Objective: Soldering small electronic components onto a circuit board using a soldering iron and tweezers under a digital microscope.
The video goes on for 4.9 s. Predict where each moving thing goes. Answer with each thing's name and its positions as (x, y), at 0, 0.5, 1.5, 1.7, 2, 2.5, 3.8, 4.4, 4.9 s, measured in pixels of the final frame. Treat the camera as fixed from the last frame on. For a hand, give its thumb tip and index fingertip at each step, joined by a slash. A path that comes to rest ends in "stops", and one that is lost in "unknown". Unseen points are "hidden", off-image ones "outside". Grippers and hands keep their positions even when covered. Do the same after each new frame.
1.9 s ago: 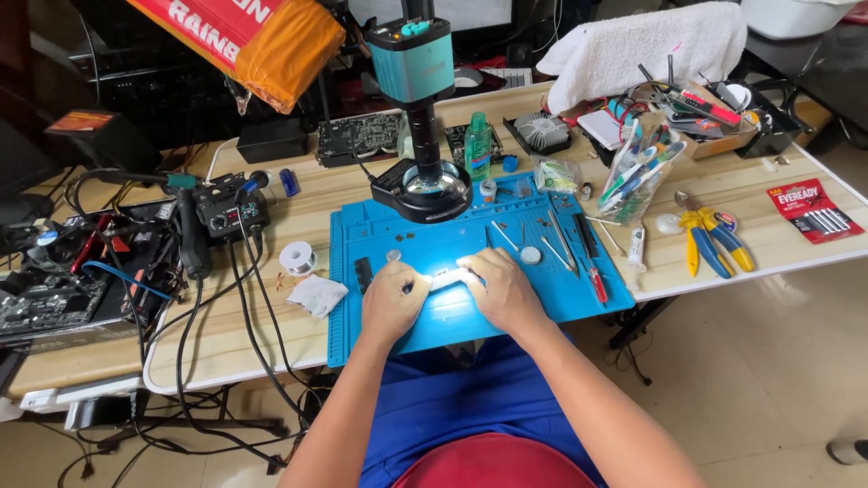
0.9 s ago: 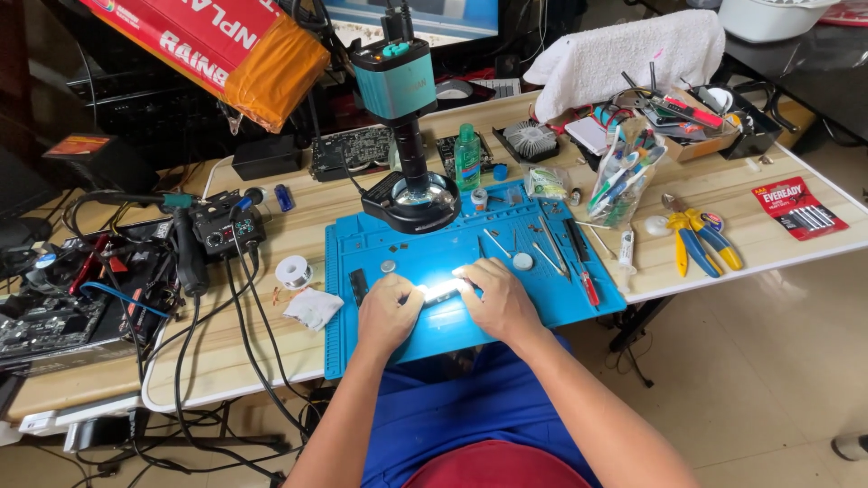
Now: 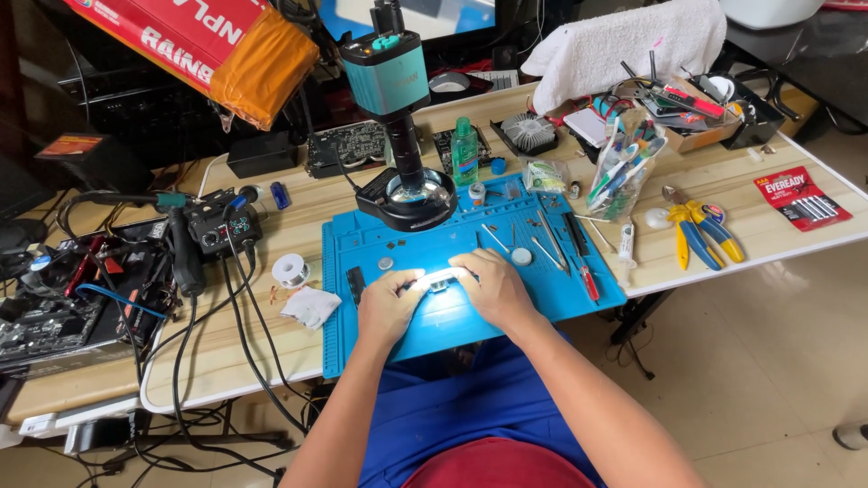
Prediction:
black tweezers: (551, 237) (551, 237) (551, 237) (551, 237) (551, 237) hidden (525, 212) (502, 250) (473, 266)
right hand: (460, 269)/(451, 268) (502, 209)/(494, 200) (398, 172)/(411, 143) (397, 172)/(413, 144) (397, 171)/(412, 144) (505, 203)/(505, 192) (521, 235)/(523, 223) (490, 262)/(491, 255) (462, 273)/(458, 268)

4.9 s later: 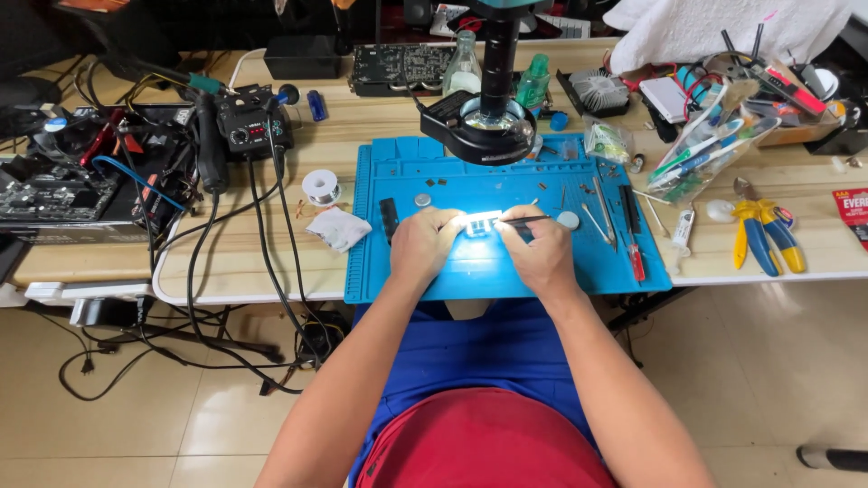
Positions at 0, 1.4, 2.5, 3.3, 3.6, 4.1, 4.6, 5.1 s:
black tweezers: (521, 220) (522, 230) (538, 223) (530, 226) (522, 222) (516, 220) stops

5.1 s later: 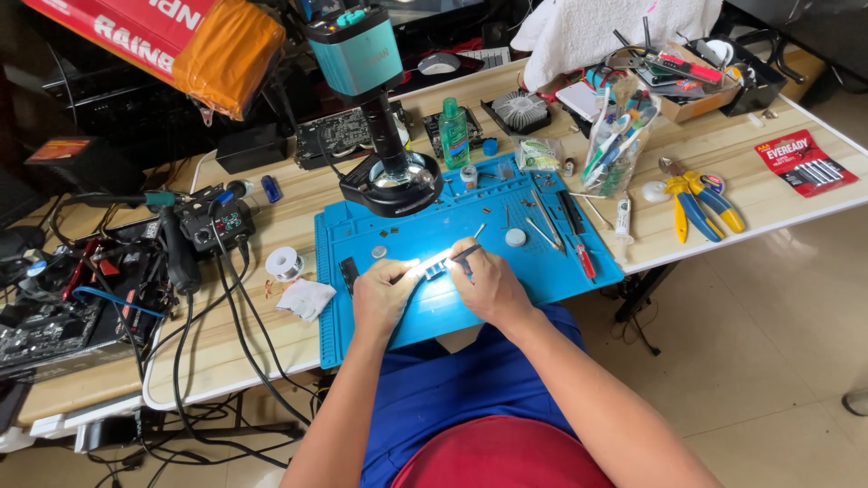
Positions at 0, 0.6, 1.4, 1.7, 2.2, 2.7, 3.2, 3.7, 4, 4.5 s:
black tweezers: (461, 255) (460, 261) (447, 267) (446, 276) stops
right hand: (457, 265)/(455, 260) (454, 265)/(453, 264) (441, 271)/(440, 266) (439, 277)/(439, 274) stops

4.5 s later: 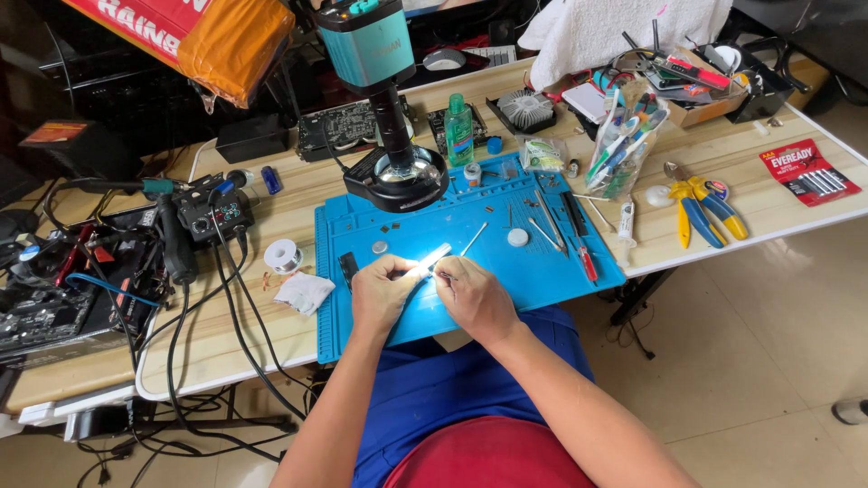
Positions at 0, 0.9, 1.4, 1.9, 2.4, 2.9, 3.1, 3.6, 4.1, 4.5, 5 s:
black tweezers: (442, 277) (442, 276) (441, 275) (441, 275) (470, 258) (472, 221) (466, 223) (456, 223) (453, 224) stops
right hand: (443, 273)/(441, 276) (443, 271)/(443, 276) (445, 271)/(443, 277) (444, 271)/(443, 276) (452, 260)/(457, 256) (451, 239)/(453, 231) (447, 242)/(448, 234) (445, 246)/(443, 240) (441, 249)/(443, 245) stops

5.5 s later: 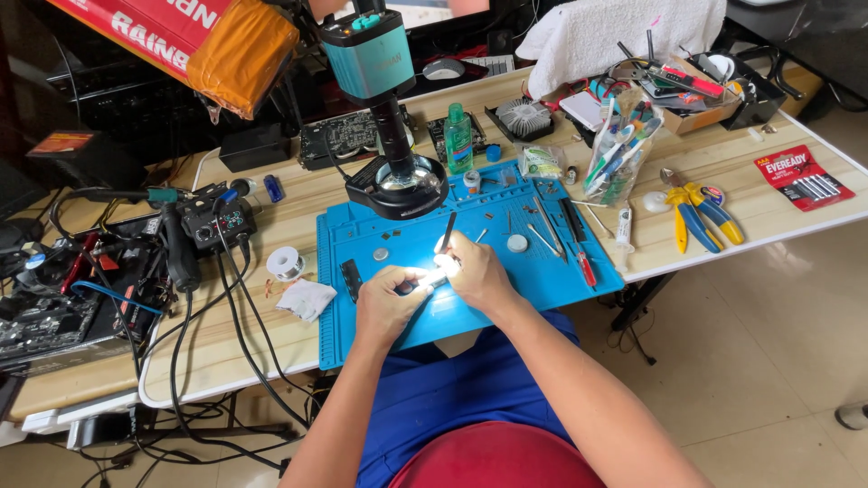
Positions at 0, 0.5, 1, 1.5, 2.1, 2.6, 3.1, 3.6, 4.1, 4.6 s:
black tweezers: (448, 235) (448, 234) (448, 234) (471, 226) (468, 228) (467, 228) (467, 229) (466, 230) (467, 230) (494, 220)
right hand: (441, 256)/(445, 257) (440, 256)/(445, 257) (439, 256)/(444, 257) (452, 241)/(455, 231) (452, 243)/(453, 234) (451, 244)/(451, 234) (450, 244)/(450, 234) (450, 245)/(451, 235) (450, 245)/(450, 235) (494, 243)/(505, 223)

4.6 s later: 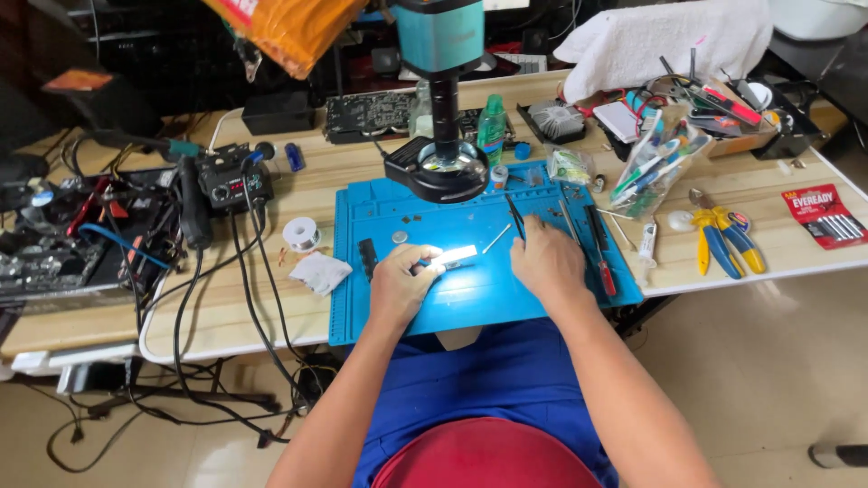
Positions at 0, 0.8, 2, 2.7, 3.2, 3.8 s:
left hand: (439, 266)/(438, 252) (443, 274)/(443, 273) (463, 157)/(420, 114) (461, 144)/(434, 119) stops
right hand: (517, 243)/(528, 224) (481, 268)/(480, 259) (480, 273)/(482, 267) stops

